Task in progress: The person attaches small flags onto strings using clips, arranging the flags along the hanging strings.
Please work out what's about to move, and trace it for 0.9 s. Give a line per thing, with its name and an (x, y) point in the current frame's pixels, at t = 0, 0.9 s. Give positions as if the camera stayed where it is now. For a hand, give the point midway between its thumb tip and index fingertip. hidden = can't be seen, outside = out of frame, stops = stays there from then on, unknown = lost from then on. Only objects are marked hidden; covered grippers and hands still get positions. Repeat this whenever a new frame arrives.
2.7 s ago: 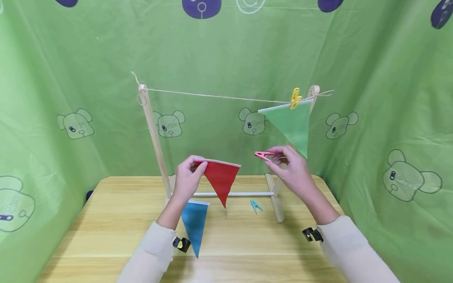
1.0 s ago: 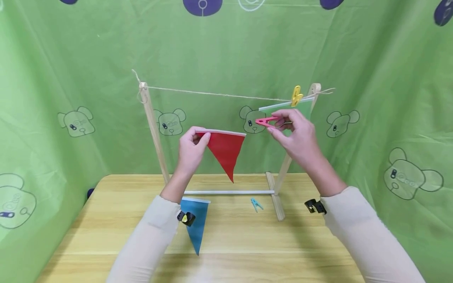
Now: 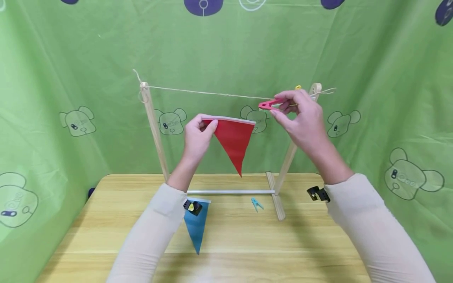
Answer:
red clothespin: (269, 105) (260, 94)
right hand: (284, 105) (276, 95)

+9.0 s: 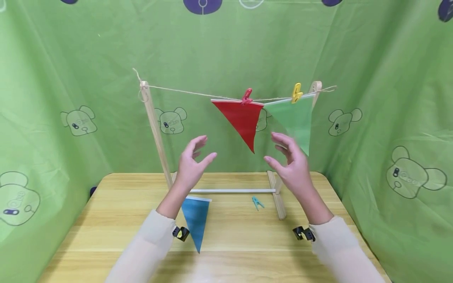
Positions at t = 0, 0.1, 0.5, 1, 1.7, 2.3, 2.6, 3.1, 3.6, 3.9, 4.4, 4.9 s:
left hand: (223, 144) (222, 148) (221, 162) (217, 175) (207, 188) (205, 194) (203, 195) (200, 196) stops
right hand: (279, 146) (279, 149) (279, 161) (275, 174) (269, 192) (268, 198) (268, 200) (267, 203) (267, 206) stops

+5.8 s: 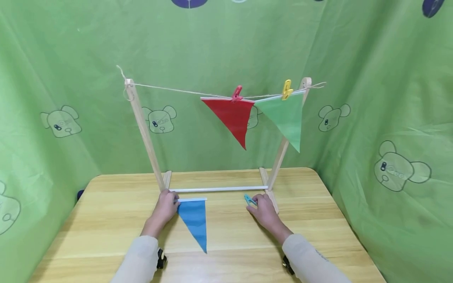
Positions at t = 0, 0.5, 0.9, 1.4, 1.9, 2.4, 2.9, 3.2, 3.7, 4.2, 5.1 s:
blue triangular flag: (195, 219) (195, 220) (195, 221) (197, 219) (199, 216) (200, 216) (200, 215) (197, 216) (196, 211) (196, 207) (195, 195)
turquoise clothespin: (250, 200) (249, 201) (249, 201) (249, 202) (250, 202) (251, 201) (253, 198) (253, 197) (254, 193) (253, 190) (249, 183)
left hand: (191, 200) (191, 202) (192, 202) (192, 203) (193, 201) (194, 200) (195, 198) (195, 195) (195, 193) (193, 189) (193, 180)
right hand: (260, 203) (261, 204) (261, 204) (262, 204) (264, 204) (263, 202) (263, 198) (266, 197) (267, 194) (266, 191) (262, 183)

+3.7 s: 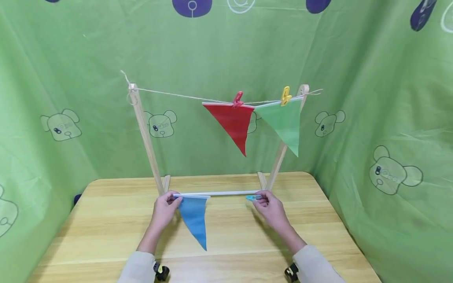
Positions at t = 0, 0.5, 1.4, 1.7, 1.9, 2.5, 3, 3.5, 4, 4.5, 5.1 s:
blue triangular flag: (195, 215) (196, 211) (195, 198) (193, 194) (192, 189) (190, 179) (189, 171) (187, 163) (186, 155) (189, 146) (191, 138)
turquoise clothespin: (253, 197) (252, 194) (248, 187) (246, 183) (246, 180) (241, 172) (239, 165) (239, 157) (236, 149) (232, 137) (226, 122)
left hand: (194, 197) (192, 193) (192, 184) (191, 181) (190, 178) (186, 167) (184, 158) (182, 150) (180, 142) (182, 133) (180, 123)
right hand: (265, 198) (264, 195) (261, 187) (260, 183) (259, 180) (256, 172) (254, 165) (254, 157) (251, 150) (247, 139) (242, 123)

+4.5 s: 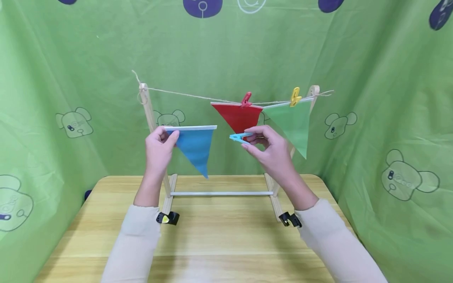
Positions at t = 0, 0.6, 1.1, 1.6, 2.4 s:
blue triangular flag: (197, 145) (198, 138) (193, 136) (194, 134) (193, 127)
turquoise clothespin: (239, 138) (234, 122) (231, 108) (220, 91) (211, 91)
left hand: (190, 132) (188, 122) (186, 117) (186, 113) (184, 106)
right hand: (255, 139) (250, 123) (248, 109) (236, 92) (226, 92)

